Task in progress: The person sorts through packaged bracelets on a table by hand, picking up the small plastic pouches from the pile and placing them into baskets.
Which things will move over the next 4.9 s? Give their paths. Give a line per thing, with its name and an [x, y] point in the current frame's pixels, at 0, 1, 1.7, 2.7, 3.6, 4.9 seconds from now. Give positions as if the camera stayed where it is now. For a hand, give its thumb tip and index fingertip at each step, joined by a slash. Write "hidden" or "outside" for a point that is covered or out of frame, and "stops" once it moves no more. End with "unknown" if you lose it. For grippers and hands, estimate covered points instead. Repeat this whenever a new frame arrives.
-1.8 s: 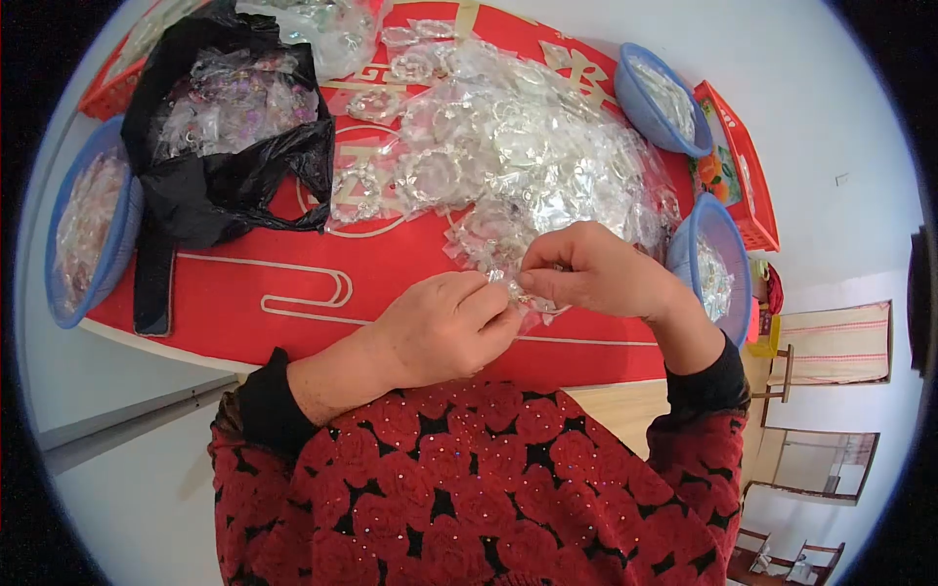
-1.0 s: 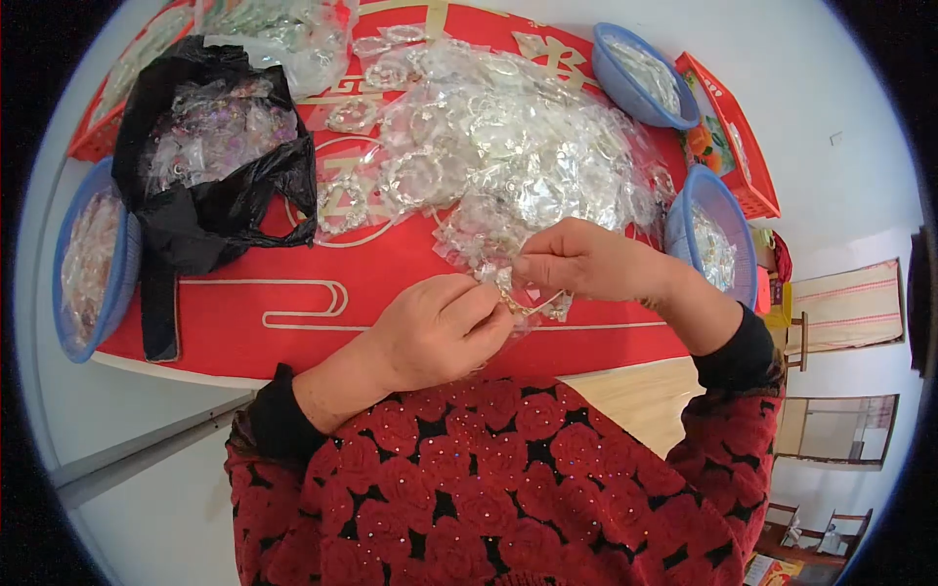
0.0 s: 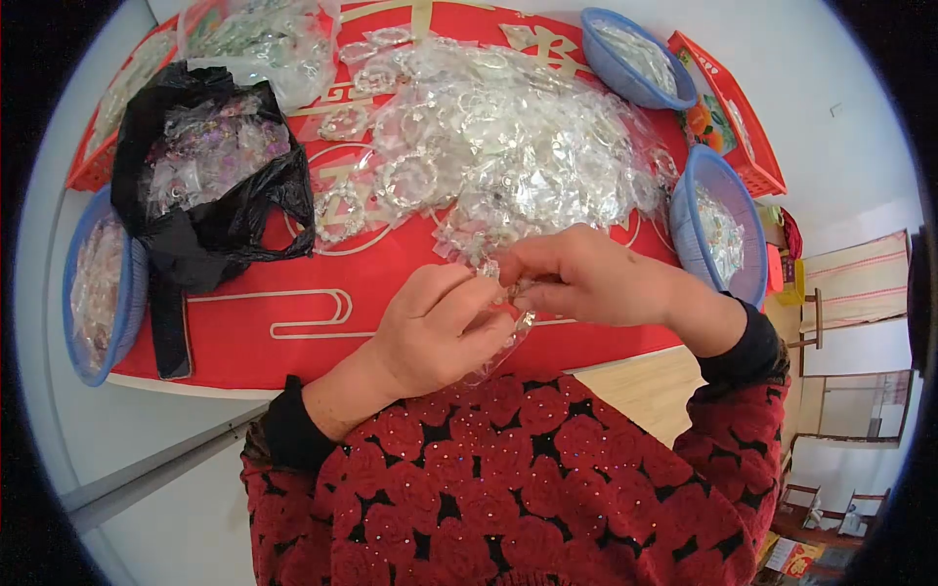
clear pouch with gold bracelet: [507, 319] [498, 290] [507, 228] [512, 261] [504, 260] [495, 254]
left hand: [486, 321]/[500, 317] [484, 319]/[495, 319] [495, 233]/[499, 211] [491, 250]/[497, 252] [488, 252]/[498, 219] [470, 215]/[491, 202]
right hand: [532, 303]/[504, 278] [515, 300]/[486, 268] [536, 207]/[537, 190] [522, 236]/[520, 238] [522, 231]/[524, 224] [513, 243]/[512, 215]

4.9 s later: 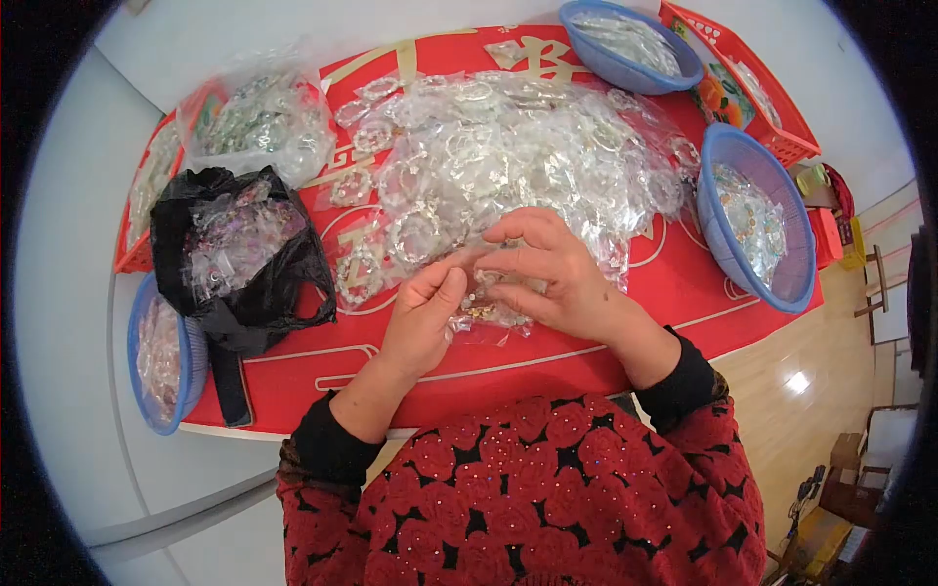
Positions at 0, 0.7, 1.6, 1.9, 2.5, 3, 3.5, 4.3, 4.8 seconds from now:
clear pouch with gold bracelet: [487, 305] [488, 306] [472, 297] [474, 299] [463, 306] [474, 307] [477, 315] [484, 299] [478, 308]
left hand: [458, 270]/[481, 251] [470, 285]/[475, 253] [447, 272]/[455, 261] [458, 279]/[459, 265] [441, 265]/[462, 265] [457, 278]/[474, 271] [459, 279]/[476, 267] [455, 273]/[467, 262] [444, 274]/[454, 263]
right hand: [501, 292]/[492, 266] [508, 300]/[493, 244] [492, 274]/[491, 273] [489, 278]/[490, 276] [495, 291]/[472, 275] [484, 320]/[470, 300] [488, 289]/[486, 271] [506, 271]/[498, 271] [501, 274]/[487, 265]

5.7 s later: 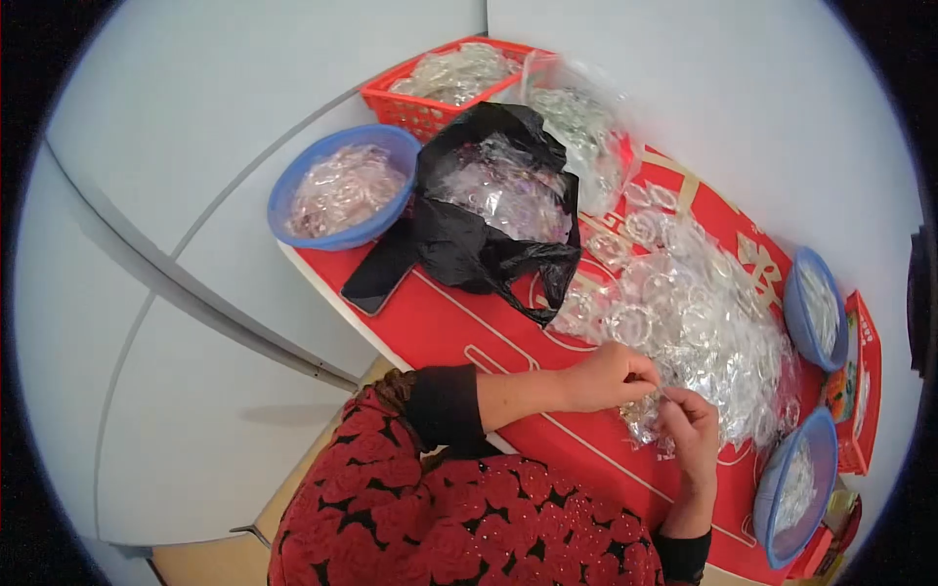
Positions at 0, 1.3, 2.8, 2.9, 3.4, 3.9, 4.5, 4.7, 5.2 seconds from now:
clear pouch with gold bracelet: [645, 418] [669, 398] [673, 398] [675, 399] [675, 399] [669, 402] [665, 401] [664, 401] [663, 410]
left hand: [649, 391]/[650, 384] [676, 377]/[676, 373] [686, 366]/[686, 361] [685, 367]/[687, 360] [684, 364]/[688, 361] [680, 369]/[689, 352] [677, 369]/[686, 359] [673, 374]/[683, 363] [673, 374]/[678, 373]
right hand: [674, 399]/[662, 402] [688, 389]/[688, 388] [692, 397]/[704, 377] [696, 397]/[702, 381] [701, 392]/[695, 394] [700, 392]/[693, 396] [691, 398]/[696, 381] [694, 399]/[694, 390] [693, 396]/[687, 396]

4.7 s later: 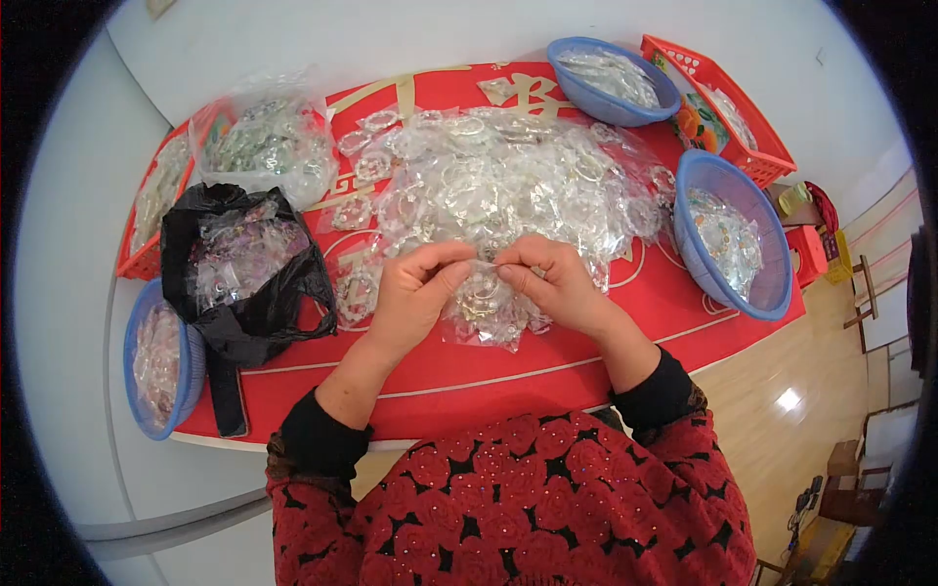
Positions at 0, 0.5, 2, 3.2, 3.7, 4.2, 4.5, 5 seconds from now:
clear pouch with gold bracelet: [479, 302] [486, 310] [487, 281] [692, 128] [617, 112] [232, 268] [191, 251] hidden
left hand: [464, 272]/[468, 252] [463, 273]/[471, 266] [483, 297]/[488, 268] [451, 279]/[465, 279] [463, 283]/[475, 289] [463, 287]/[472, 296] [448, 291]/[455, 288] [463, 297]/[461, 307]
right hand: [506, 274]/[501, 266] [502, 273]/[501, 276] [514, 261]/[508, 260] [725, 126]/[722, 132] [644, 97]/[643, 105] [235, 229]/[243, 233] [188, 227]/[195, 234] [187, 262]/[205, 227]

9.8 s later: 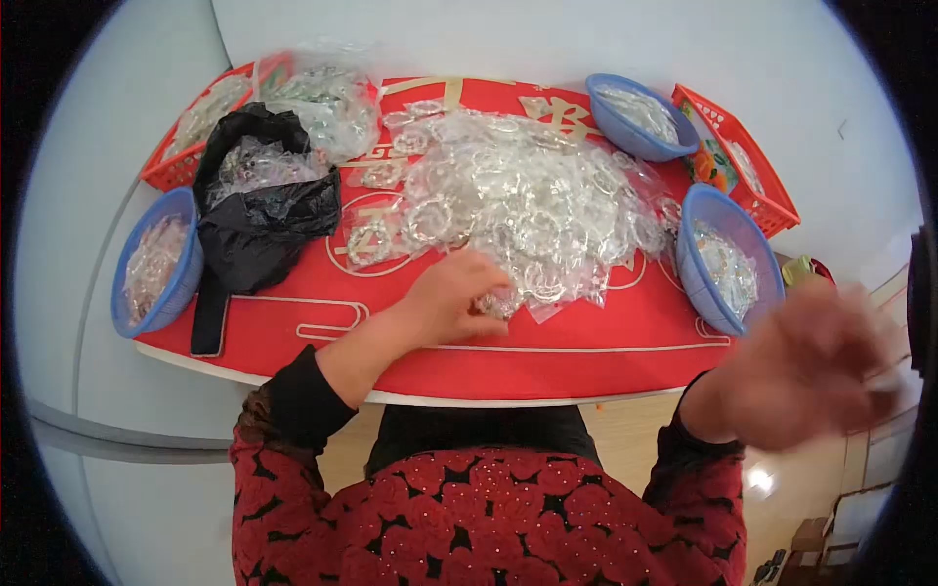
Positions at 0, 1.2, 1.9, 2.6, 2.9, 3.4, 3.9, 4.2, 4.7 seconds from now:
clear pouch with pale bracelet: [498, 297] [527, 242] [526, 264] [535, 245] [379, 154] hidden hidden hidden hidden
left hand: [500, 323]/[502, 287] [514, 219]/[508, 224] [514, 225]/[510, 236] [521, 251]/[516, 255] [363, 167]/[366, 170] [326, 125]/[329, 124] [521, 249]/[516, 164] [507, 133]/[496, 118] [430, 117]/[428, 99]
right hand: [820, 343]/[846, 363] [554, 231]/[545, 235] [547, 232]/[543, 248] [565, 220]/[566, 236] [576, 220]/[572, 230] [575, 221]/[571, 232] [625, 205]/[612, 212] [625, 208]/[613, 217] [587, 223]/[581, 233]

